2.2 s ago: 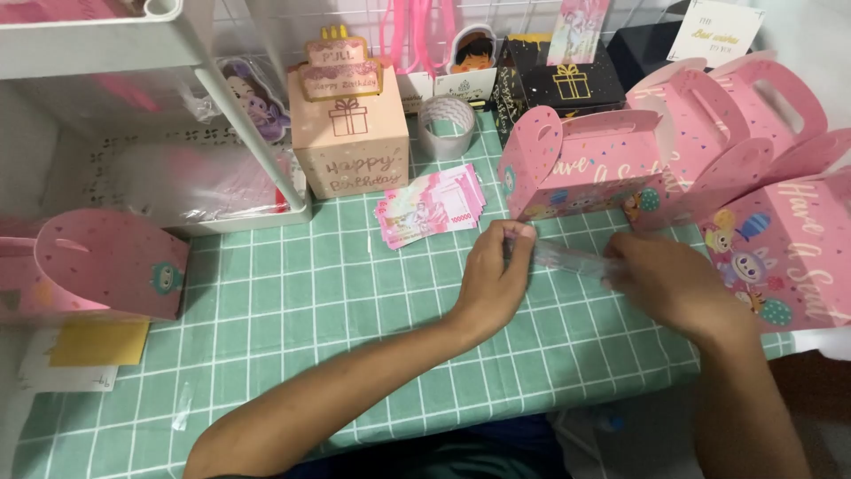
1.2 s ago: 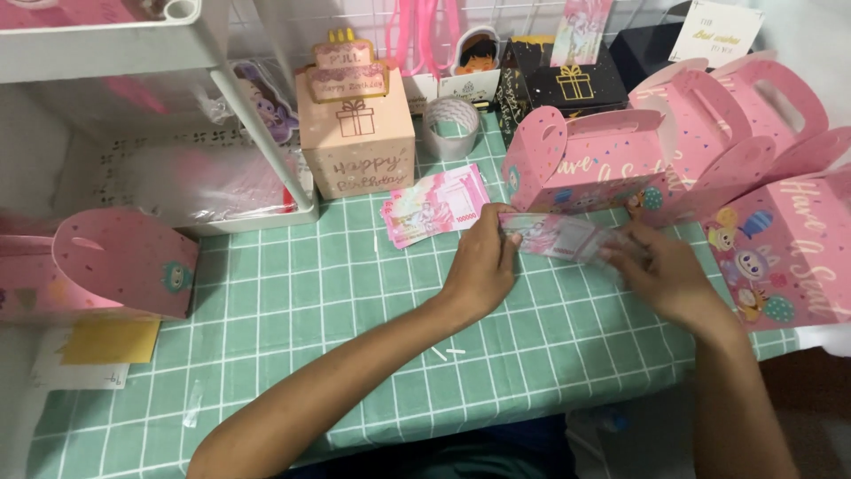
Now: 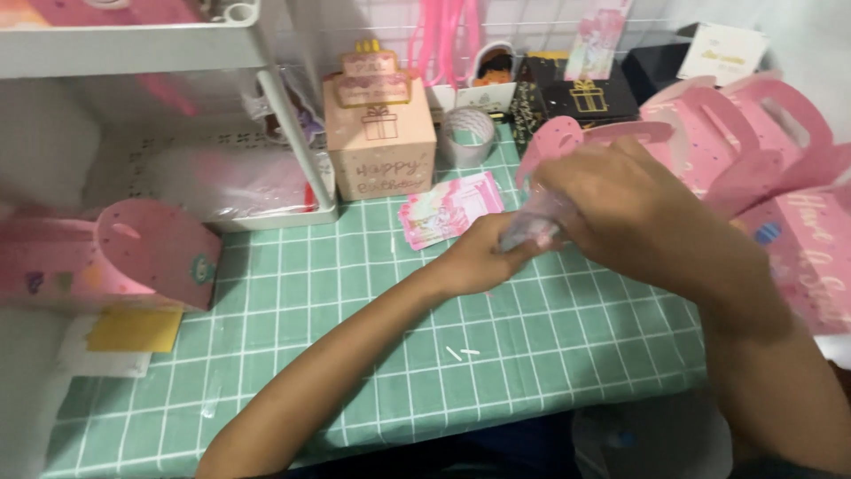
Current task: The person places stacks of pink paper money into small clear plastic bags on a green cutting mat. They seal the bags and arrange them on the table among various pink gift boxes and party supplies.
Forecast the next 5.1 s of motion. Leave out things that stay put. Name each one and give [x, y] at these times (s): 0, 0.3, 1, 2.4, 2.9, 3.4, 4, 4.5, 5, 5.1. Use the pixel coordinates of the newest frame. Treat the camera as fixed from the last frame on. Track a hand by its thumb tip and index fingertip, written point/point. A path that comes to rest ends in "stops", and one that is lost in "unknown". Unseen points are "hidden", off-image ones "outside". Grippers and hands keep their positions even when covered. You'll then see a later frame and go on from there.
pink banknote in clear plastic bag: [535, 222] [480, 224] [525, 235] [526, 212] [534, 216] [549, 216] [559, 227] [558, 232] [607, 240] [603, 246]
left hand: [546, 241]/[559, 231] [501, 257]/[504, 242] [507, 270]/[502, 209] [515, 265]/[492, 188] [510, 260]/[497, 192] [484, 235]/[489, 215] [490, 244]/[491, 215] [491, 243]/[495, 230] [549, 243]/[558, 229] [555, 247]/[564, 236]
right hand: [559, 199]/[544, 190] [494, 246]/[503, 158] [485, 238]/[487, 233] [476, 237]/[498, 216] [491, 229]/[523, 202] [547, 227]/[560, 211] [547, 235]/[548, 235] [607, 231]/[612, 221] [649, 251]/[657, 238] [640, 259]/[647, 248]

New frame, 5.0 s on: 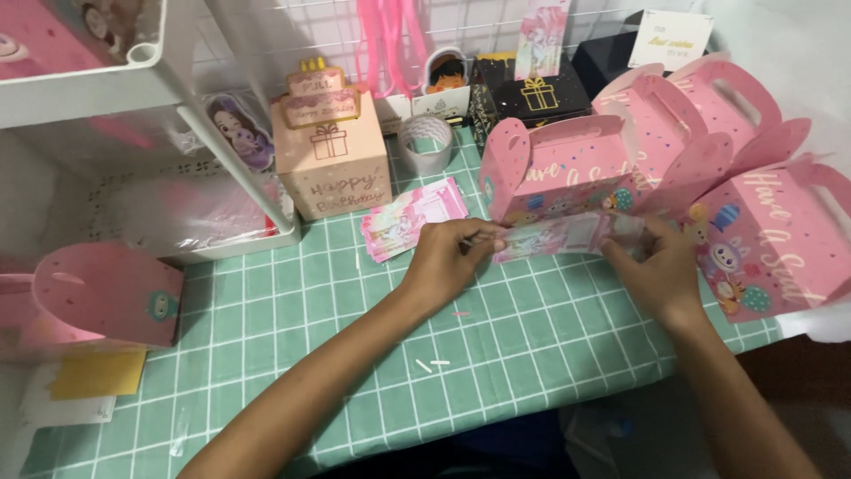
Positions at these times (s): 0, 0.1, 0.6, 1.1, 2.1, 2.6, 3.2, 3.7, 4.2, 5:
stack of pink banknotes: [414, 217] [414, 217] [414, 217] [414, 217] [393, 222] [370, 221] [339, 209] [314, 197] [292, 160] [292, 160]
left hand: [501, 247]/[508, 233] [508, 251]/[515, 239] [499, 246]/[511, 232] [497, 247]/[503, 231] [392, 258]/[362, 226] [387, 260]/[360, 223] [384, 258]/[369, 224] [384, 256]/[361, 217] [384, 256]/[374, 220] [378, 241]/[376, 213]
right hand: [607, 245]/[614, 231] [599, 253]/[606, 241] [596, 251]/[599, 232] [585, 250]/[606, 213] [425, 249]/[403, 206] [423, 251]/[401, 209] [418, 245]/[401, 218] [415, 244]/[400, 208] [415, 249]/[419, 236] [422, 251]/[416, 258]

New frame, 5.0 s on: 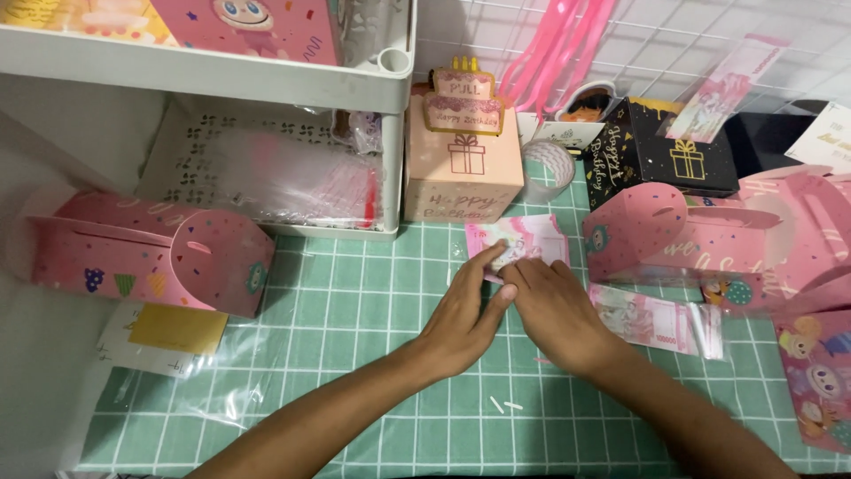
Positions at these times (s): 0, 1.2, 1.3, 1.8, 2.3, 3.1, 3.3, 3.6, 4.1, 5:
thin stack of pink banknotes: [503, 273] [522, 269] [515, 263] [516, 260] [517, 261] [529, 276] [528, 285] [530, 315] [518, 322] [522, 324]
left hand: [511, 289]/[503, 250] [482, 266]/[480, 233] [471, 257]/[464, 222] [477, 252]/[466, 220] [490, 264]/[479, 230] [502, 280]/[490, 249] [507, 289]/[499, 258] [465, 254]/[458, 284] [323, 170]/[336, 201] [333, 160]/[332, 159]
right hand: [522, 291]/[512, 295] [533, 312]/[553, 220] [543, 324]/[551, 234] [549, 309]/[555, 244] [523, 311]/[550, 248] [519, 307]/[552, 249] [518, 315]/[545, 259] [535, 347]/[531, 290] [531, 357]/[524, 294] [528, 353]/[529, 313]

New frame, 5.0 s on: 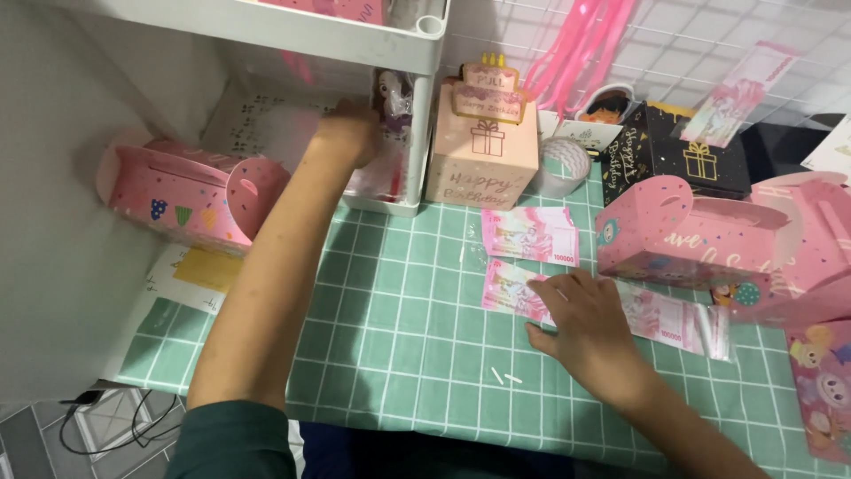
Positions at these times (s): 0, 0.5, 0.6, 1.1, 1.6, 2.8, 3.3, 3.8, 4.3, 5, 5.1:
bunch of clear plastic bags: hidden hidden hidden [349, 163] [356, 156] [356, 151] [359, 161] [374, 270] [411, 281] stops
left hand: [366, 136]/[364, 137] [349, 138]/[354, 135] [348, 135]/[355, 134] [372, 147]/[343, 131] [329, 118]/[341, 121] [322, 105]/[347, 112] [342, 137]/[346, 138] [392, 221]/[325, 230] [431, 262]/[446, 256] [438, 234]/[440, 230] [451, 236]/[451, 235]
right hand: [530, 326]/[533, 286] [533, 324]/[528, 293] [531, 325]/[529, 292] [532, 326]/[528, 294] [533, 324]/[528, 295] [535, 325]/[526, 293] [535, 326]/[527, 296] [529, 327]/[525, 291] [527, 322]/[528, 300] [496, 271]/[507, 254] [489, 268]/[505, 240]

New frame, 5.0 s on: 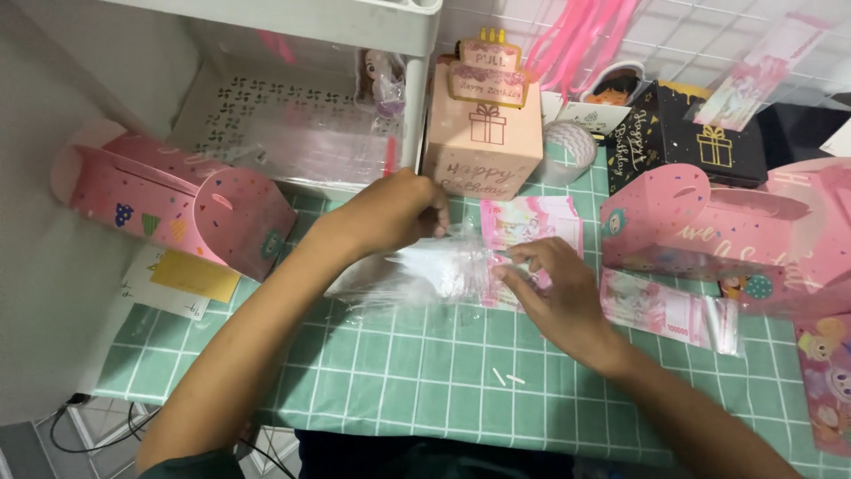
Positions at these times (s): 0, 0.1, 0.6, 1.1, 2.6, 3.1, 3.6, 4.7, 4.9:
single clear plastic bag: [432, 259] [432, 261] [433, 264] [429, 245] [467, 259] [455, 263] [438, 275] [466, 277] [465, 277]
left hand: [438, 235]/[440, 229] [453, 238]/[452, 236] [467, 241]/[470, 240] [463, 229]/[469, 230] [522, 254]/[531, 235] [489, 265]/[496, 248] [438, 272]/[436, 257] [508, 267]/[517, 261] [512, 269]/[519, 260]
right hand: [501, 273]/[513, 255] [494, 271]/[511, 241] [487, 280]/[495, 243] [456, 284]/[472, 237] [528, 269]/[533, 247] [526, 271]/[534, 240] [487, 283]/[492, 257] [545, 298]/[552, 264] [548, 284]/[551, 267]

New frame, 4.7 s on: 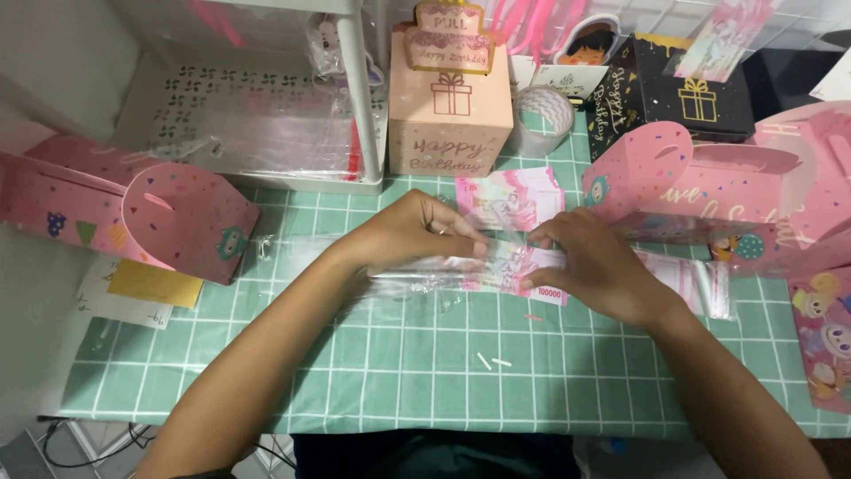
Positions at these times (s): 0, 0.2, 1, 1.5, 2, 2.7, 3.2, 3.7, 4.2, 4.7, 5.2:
single clear plastic bag: [439, 266] [439, 266] [428, 267] [432, 210] [439, 188] [443, 201] [444, 201] [452, 212] [461, 205] [476, 190] [487, 183]
single pink banknote: [516, 270] [518, 268] [549, 208] [621, 103] [633, 94] [607, 142] [607, 145] [575, 169] [556, 163] [537, 159] [517, 169]
left hand: [479, 254]/[489, 246] [484, 255]/[492, 244] [475, 236]/[485, 232] [517, 171]/[506, 179] [523, 159]/[518, 171] [516, 183]/[510, 192] [527, 166]/[508, 189] [537, 171]/[504, 188] [530, 186]/[493, 183] [538, 162]/[529, 164] [539, 164]/[523, 168]
right hand: [525, 281]/[531, 244] [527, 266]/[530, 247] [567, 206]/[557, 190] [628, 85]/[635, 80] [640, 97]/[658, 53] [616, 145]/[631, 113] [612, 138]/[626, 130] [583, 166]/[582, 156] [604, 143]/[617, 131] [609, 130]/[605, 117] [590, 154]/[577, 133]

